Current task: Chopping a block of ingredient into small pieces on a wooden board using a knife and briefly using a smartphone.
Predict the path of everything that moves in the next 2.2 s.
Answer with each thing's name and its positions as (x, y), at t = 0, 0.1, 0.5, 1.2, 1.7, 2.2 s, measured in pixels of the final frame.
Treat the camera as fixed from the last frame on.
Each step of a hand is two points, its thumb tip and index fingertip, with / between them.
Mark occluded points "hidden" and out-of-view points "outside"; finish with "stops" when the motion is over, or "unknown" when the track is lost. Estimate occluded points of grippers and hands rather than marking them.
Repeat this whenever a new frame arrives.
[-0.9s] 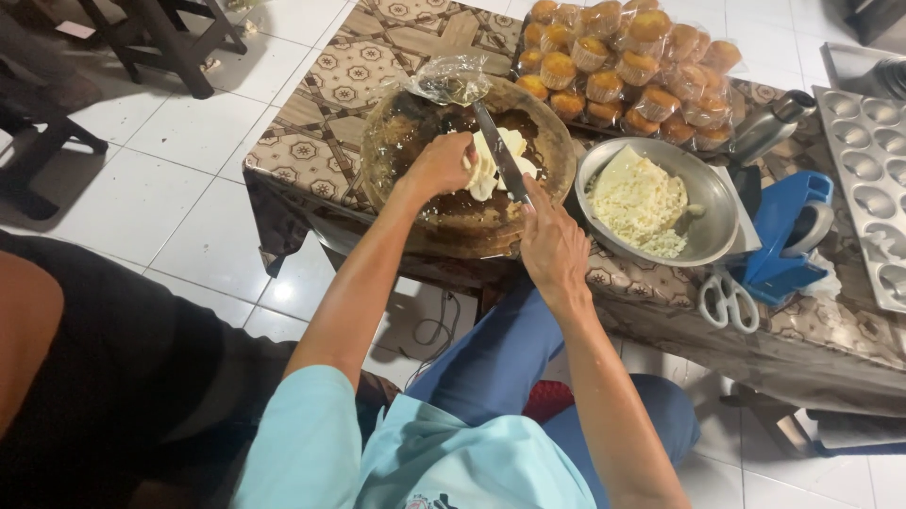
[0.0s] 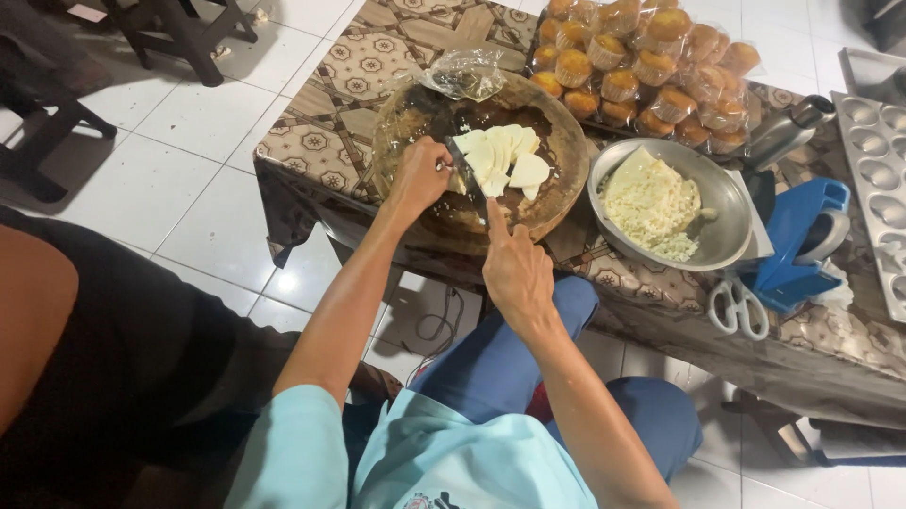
steel kitchen knife: (476, 191) (474, 193) (473, 196) (468, 200) (477, 229) (477, 229)
left hand: (447, 171)/(450, 167) (446, 171)/(449, 168) (439, 171)/(438, 181) (434, 178)/(438, 179) (430, 179)/(442, 166) (429, 176)/(433, 169)
right hand: (498, 237)/(493, 204) (496, 242)/(491, 206) (495, 233)/(491, 202) (484, 248)/(480, 203) (571, 206)/(590, 153) outside

